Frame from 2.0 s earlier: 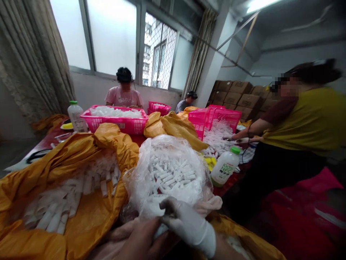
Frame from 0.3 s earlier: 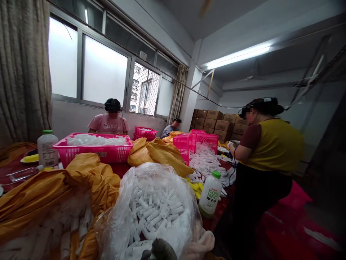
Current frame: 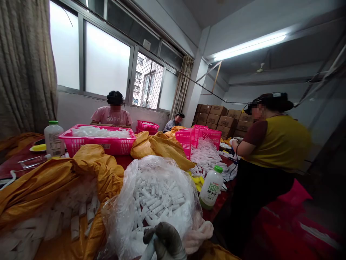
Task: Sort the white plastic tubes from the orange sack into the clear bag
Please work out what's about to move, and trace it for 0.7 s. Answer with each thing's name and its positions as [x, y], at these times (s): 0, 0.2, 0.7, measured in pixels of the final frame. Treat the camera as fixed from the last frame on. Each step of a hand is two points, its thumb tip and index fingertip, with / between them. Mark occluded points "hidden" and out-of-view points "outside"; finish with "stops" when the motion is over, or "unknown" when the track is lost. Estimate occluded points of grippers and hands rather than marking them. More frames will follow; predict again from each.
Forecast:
white plastic tube: hidden [145, 250] outside

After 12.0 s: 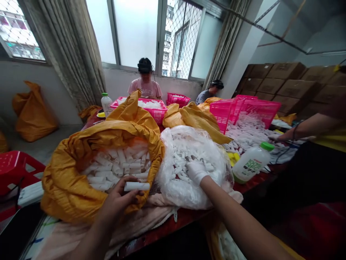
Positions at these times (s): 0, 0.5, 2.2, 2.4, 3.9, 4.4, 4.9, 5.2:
white plastic tube: [137, 186] [157, 192] hidden hidden hidden hidden hidden hidden
white plastic tube: hidden hidden [146, 180] [151, 181] [163, 200] hidden hidden hidden
white plastic tube: hidden hidden hidden hidden hidden hidden [145, 193] [161, 198]
left hand: [140, 186]/[137, 179] [162, 195]/[162, 189] [147, 176]/[146, 171] [153, 184]/[151, 178] [171, 201]/[175, 209] [126, 187]/[133, 185] [144, 196]/[147, 187] [159, 205]/[163, 195]

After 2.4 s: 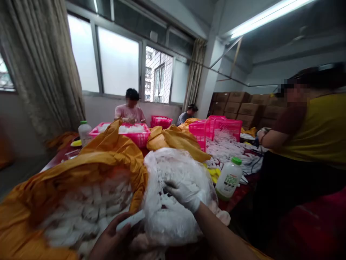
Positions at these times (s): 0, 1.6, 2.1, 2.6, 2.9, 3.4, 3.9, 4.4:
white plastic tube: [130, 221] [143, 244] hidden hidden hidden hidden hidden hidden
white plastic tube: hidden hidden hidden [122, 240] [141, 242] [143, 237] [141, 256] [147, 251]
left hand: [131, 225]/[131, 217] [152, 242]/[158, 252] [98, 237]/[109, 231] [121, 245]/[126, 230] [140, 252]/[145, 236] [151, 247]/[154, 240] [142, 244]/outside [150, 245]/[157, 258]
right hand: [163, 187]/[162, 189] [154, 230]/[154, 225] [215, 228]/[215, 225] [159, 198]/[158, 197] [152, 226]/[148, 230] [152, 210]/[155, 200] [153, 225]/[153, 222] [157, 226]/[157, 224]

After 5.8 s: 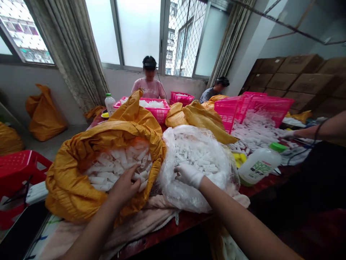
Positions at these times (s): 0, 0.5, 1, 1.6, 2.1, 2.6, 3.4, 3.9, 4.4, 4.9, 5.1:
white plastic tube: hidden [150, 186] [169, 169] [157, 183] [171, 199] [173, 202] [193, 217] hidden hidden hidden hidden
left hand: [140, 178]/[142, 166] [149, 188]/[148, 182] [171, 167]/[171, 165] [155, 182]/[156, 179] [174, 207]/[174, 201] [176, 211]/[179, 209] [200, 229]/[202, 227] [208, 221]/[212, 207] [209, 238]/[212, 221] [140, 180]/[142, 178] [143, 176]/[142, 167]

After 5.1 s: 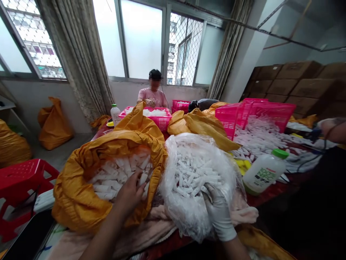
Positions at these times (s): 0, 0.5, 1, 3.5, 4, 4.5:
white plastic tube: [143, 178] [161, 194] [169, 203] [154, 217] hidden hidden
left hand: [146, 183]/[144, 174] [158, 190]/[153, 177] [173, 211]/[175, 205] [155, 215]/[163, 229] [139, 180]/[140, 181] [159, 201]/[161, 193]
right hand: [202, 191]/[201, 184] [175, 199]/[170, 204] [179, 190]/[178, 189] [161, 206]/[159, 204] unknown

